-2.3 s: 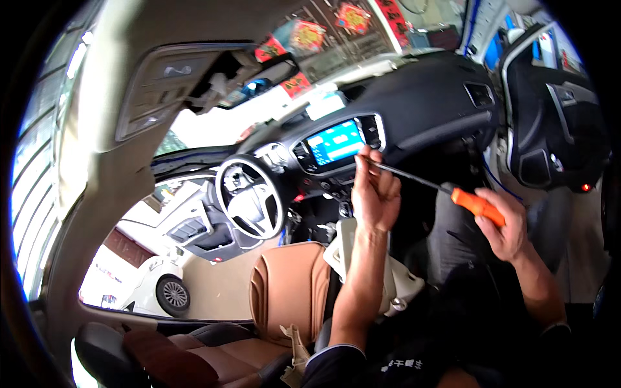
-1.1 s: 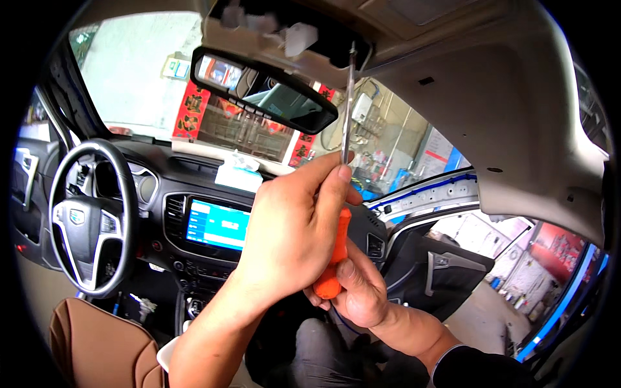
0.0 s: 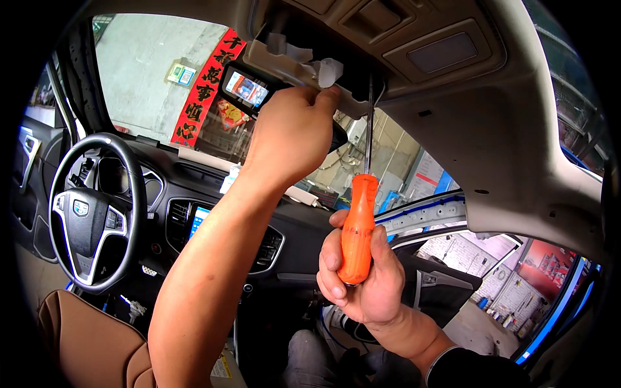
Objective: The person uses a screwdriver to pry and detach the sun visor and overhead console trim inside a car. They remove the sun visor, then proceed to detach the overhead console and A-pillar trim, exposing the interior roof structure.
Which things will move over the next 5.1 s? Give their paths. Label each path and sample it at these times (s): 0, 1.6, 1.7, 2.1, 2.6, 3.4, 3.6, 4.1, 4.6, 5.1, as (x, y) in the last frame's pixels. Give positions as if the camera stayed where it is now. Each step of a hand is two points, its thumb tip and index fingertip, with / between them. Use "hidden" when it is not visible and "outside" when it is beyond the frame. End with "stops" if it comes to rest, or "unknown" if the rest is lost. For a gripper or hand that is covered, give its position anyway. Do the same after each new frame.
orange-handled screwdriver: (364, 192) (354, 170) (355, 169) (356, 167) (348, 165) (326, 165) (313, 162) (316, 160) (309, 167) (312, 161)
beige sunglasses holder flap: (303, 74) (308, 65) (308, 64) (311, 64) (311, 61) (297, 72) (298, 70) (299, 68) (310, 72) (310, 72)
left hand: (332, 88)/(326, 108) (322, 104)/(338, 91) (321, 105)/(338, 91) (323, 104)/(340, 88) (336, 93)/(342, 90) (305, 81)/(310, 95) (293, 65)/(301, 91) (298, 56)/(302, 85) (321, 90)/(318, 98) (330, 100)/(332, 106)
right hand: (389, 227)/(332, 217) (370, 185)/(337, 188) (372, 184)/(340, 187) (370, 179)/(338, 185) (361, 169)/(337, 166) (327, 165)/(307, 180) (312, 161)/(294, 176) (331, 158)/(287, 175) (334, 162)/(296, 170) (328, 171)/(288, 164)

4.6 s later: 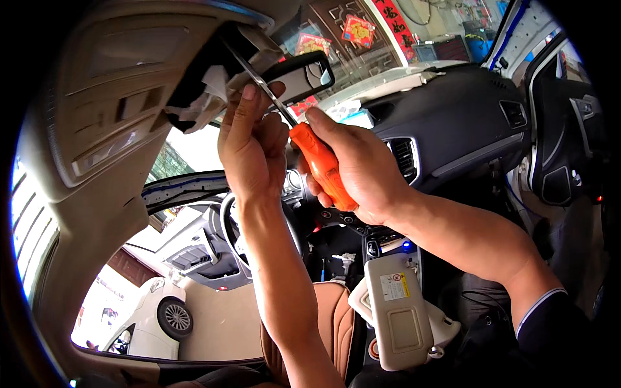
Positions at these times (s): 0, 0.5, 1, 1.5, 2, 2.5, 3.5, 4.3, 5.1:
orange-handled screwdriver: (305, 138) (297, 137) (300, 141) (297, 143) (291, 155) (320, 174) (469, 283) (524, 218) (551, 222)
left hand: (242, 89)/(257, 81) (254, 83)/(267, 77) (246, 85)/(258, 82) (245, 84)/(263, 82) (224, 91)/(255, 86) (225, 95)/(253, 115) (221, 49)/(220, 47) (322, 166)/(317, 162) (435, 268)/(432, 268)
right hand: (311, 120)/(296, 152) (304, 143)/(291, 152) (327, 183)/(315, 157) (324, 183)/(313, 158) (323, 184)/(292, 175) (355, 204)/(324, 189) (488, 296)/(466, 284) (537, 241)/(513, 228) (558, 223)/(547, 231)

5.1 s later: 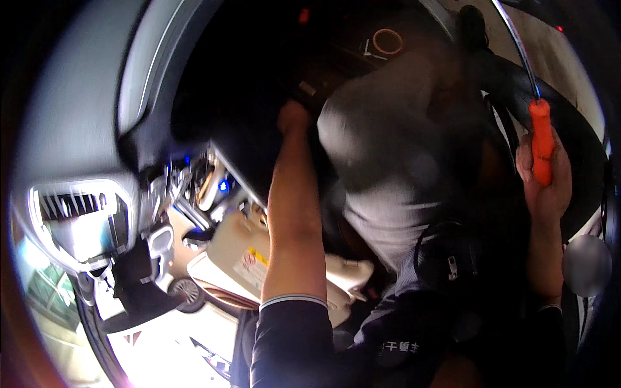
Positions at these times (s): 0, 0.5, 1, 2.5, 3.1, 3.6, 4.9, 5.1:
orange-handled screwdriver: (540, 113) (509, 101) (503, 100) (504, 335) (481, 296) (459, 266) outside outside
left hand: (302, 109)/(298, 109) (298, 102)/(293, 106) (301, 103)/(299, 104) outside outside outside unknown
right hand: (559, 145)/(524, 117) (530, 115)/(503, 111) (522, 120)/(500, 110) (510, 346)/(493, 314) (519, 284)/(499, 255) (468, 289)/(457, 256) outside outside

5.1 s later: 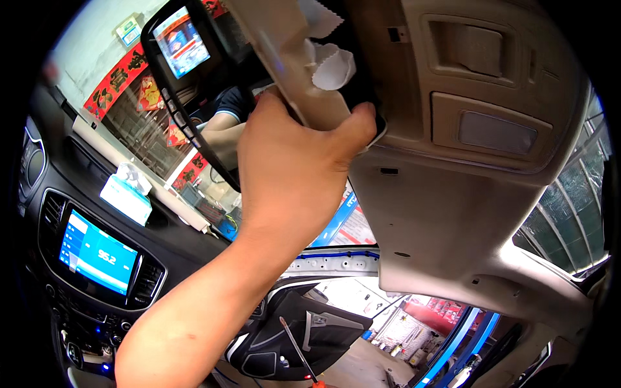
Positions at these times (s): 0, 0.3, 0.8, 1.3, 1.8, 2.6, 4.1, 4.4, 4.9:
orange-handled screwdriver: (312, 374) (315, 379) (318, 383) (352, 370) (405, 326) (369, 228) (404, 228) (403, 231) (413, 236)
beige sunglasses holder flap: (301, 63) (312, 73) (314, 63) (300, 53) (304, 48) stops
left hand: (368, 117)/(338, 108) (358, 121)/(332, 104) (362, 117)/(333, 107) (362, 122)/(329, 102) (310, 88)/(275, 105) outside (220, 181)/(222, 168) (346, 216)/(351, 205) (343, 115)/(322, 96)
right hand: outside outside outside outside/(338, 370) (404, 321)/(418, 309) (387, 209)/(390, 206) (404, 210)/(399, 191) (409, 215)/(406, 202) (413, 220)/(411, 208)

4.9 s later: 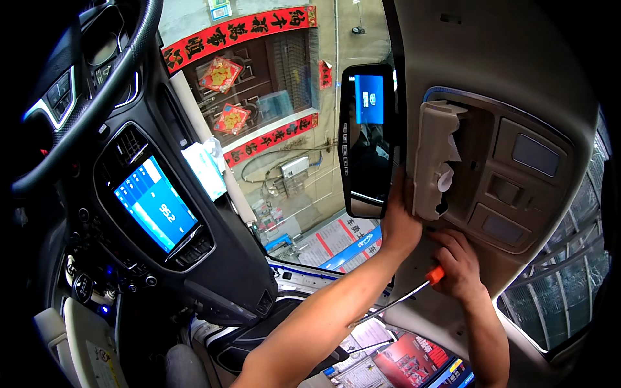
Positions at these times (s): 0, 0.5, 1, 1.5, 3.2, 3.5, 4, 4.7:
orange-handled screwdriver: (433, 277) (436, 269) (432, 271) (429, 275) outside outside (319, 387) (373, 381)
left hand: (418, 187)/(406, 165) (417, 187)/(414, 167) (398, 230)/(402, 231) (349, 299)/(351, 290) (272, 317)/(285, 305) (283, 320)/(296, 309) (304, 277)/(309, 268) (455, 163)/(430, 158)
right hand: (435, 268)/(437, 258) (436, 265)/(440, 253) (433, 268)/(437, 255) (429, 267)/(432, 258) outside outside outside outside/(352, 381)

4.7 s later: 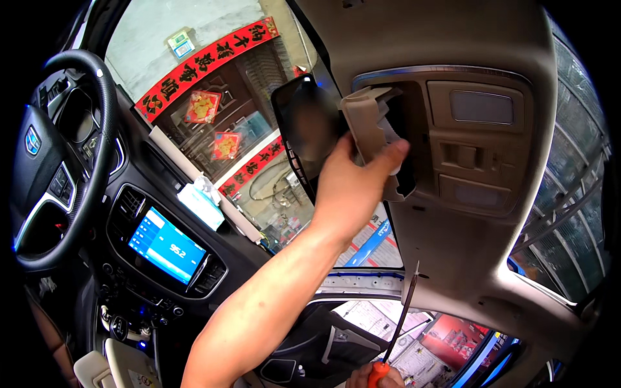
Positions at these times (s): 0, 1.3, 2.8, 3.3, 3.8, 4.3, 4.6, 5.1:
orange-handled screwdriver: (381, 369) (388, 307) (375, 256) (369, 253) (384, 263) (376, 256) (372, 254) (387, 263)
left hand: (401, 143)/(385, 143) (398, 147)/(392, 156) (388, 139)/(382, 142) (390, 143)/(383, 146) (388, 141)/(381, 143) (387, 142)/(379, 143) (388, 141)/(378, 141) (390, 143)/(383, 145)
right hand: (389, 378)/(362, 370) (394, 321)/(367, 311) (389, 267)/(357, 249) (378, 258)/(352, 239) (396, 264)/(366, 248) (391, 257)/(358, 241) (388, 252)/(355, 241) (404, 264)/(370, 253)

